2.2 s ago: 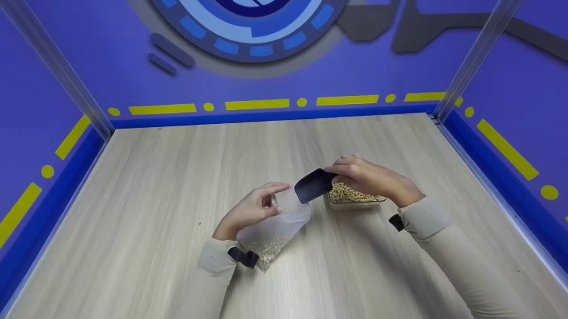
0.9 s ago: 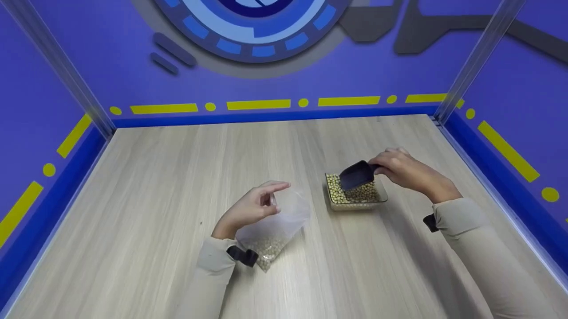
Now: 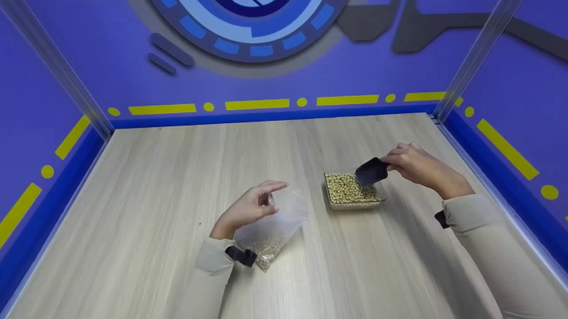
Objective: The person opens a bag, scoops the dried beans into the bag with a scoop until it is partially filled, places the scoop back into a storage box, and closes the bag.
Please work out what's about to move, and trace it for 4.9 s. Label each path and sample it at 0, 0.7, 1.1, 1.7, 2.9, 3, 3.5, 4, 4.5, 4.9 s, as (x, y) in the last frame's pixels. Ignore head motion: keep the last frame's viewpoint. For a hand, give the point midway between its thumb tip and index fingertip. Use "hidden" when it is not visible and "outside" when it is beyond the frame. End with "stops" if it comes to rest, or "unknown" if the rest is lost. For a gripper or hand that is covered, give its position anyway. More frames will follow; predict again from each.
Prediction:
black plastic scoop: (372, 171) (376, 172) (376, 171) (372, 173) (366, 179) (365, 178) (364, 180) (363, 181) (360, 182) (358, 183)
right hand: (387, 169) (390, 171) (390, 171) (385, 173) (378, 177) (377, 177) (376, 179) (373, 182) (370, 184) (368, 184)

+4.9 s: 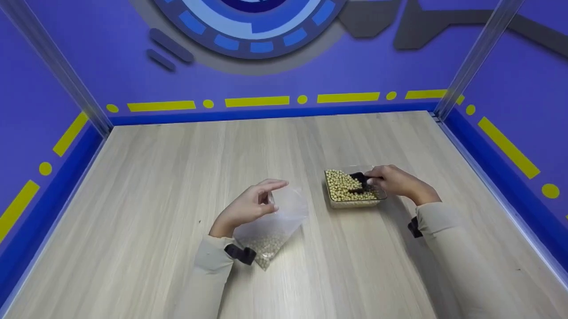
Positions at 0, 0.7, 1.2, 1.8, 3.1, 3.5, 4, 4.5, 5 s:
black plastic scoop: (359, 181) (357, 181) (357, 181) (357, 181) (355, 180) (354, 180) (354, 179) (356, 176) (351, 172)

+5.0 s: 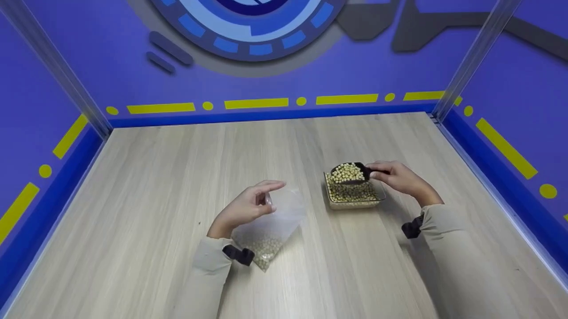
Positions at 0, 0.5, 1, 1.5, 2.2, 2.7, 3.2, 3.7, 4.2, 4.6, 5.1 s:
black plastic scoop: (350, 173) (338, 175) (324, 180) (313, 185) stops
right hand: (369, 174) (355, 175) (342, 178) (332, 183) (329, 183) stops

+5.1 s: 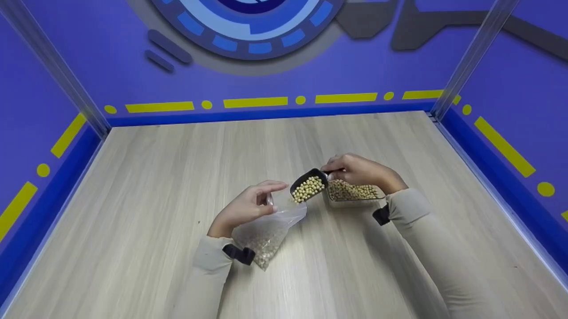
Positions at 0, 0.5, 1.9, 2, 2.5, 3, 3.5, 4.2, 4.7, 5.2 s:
black plastic scoop: (310, 185) (310, 185) (310, 185) (310, 185) (315, 178) (332, 170) (349, 167) (367, 170) (372, 173) (370, 178)
right hand: (328, 178) (328, 178) (327, 177) (327, 178) (334, 173) (350, 166) (365, 163) (379, 166) (383, 170) (381, 175)

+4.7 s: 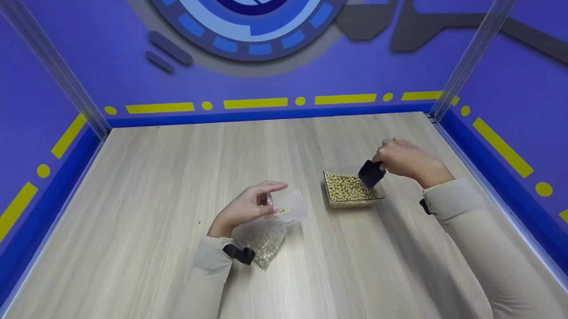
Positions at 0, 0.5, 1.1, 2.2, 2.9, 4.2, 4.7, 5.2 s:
black plastic scoop: (372, 174) (370, 179) (368, 181) (363, 183) (357, 184) stops
right hand: (383, 170) (380, 176) (377, 180) (375, 179) (367, 185) (362, 185) stops

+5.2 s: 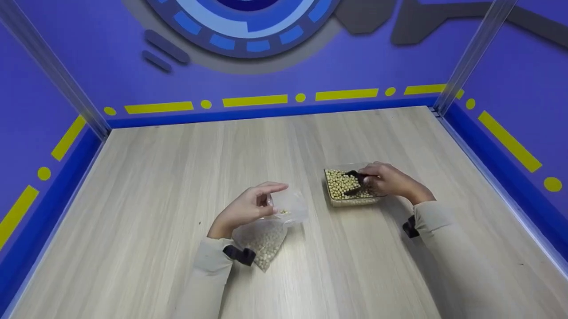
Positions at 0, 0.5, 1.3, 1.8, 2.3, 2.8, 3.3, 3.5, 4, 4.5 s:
black plastic scoop: (354, 181) (353, 181) (352, 181) (351, 179) (352, 177) (352, 175) (348, 171) (345, 170) (335, 172) (321, 177)
right hand: (362, 180) (366, 179) (368, 177) (369, 176) (370, 176) (370, 174) (366, 169) (364, 169) (353, 170) (340, 173)

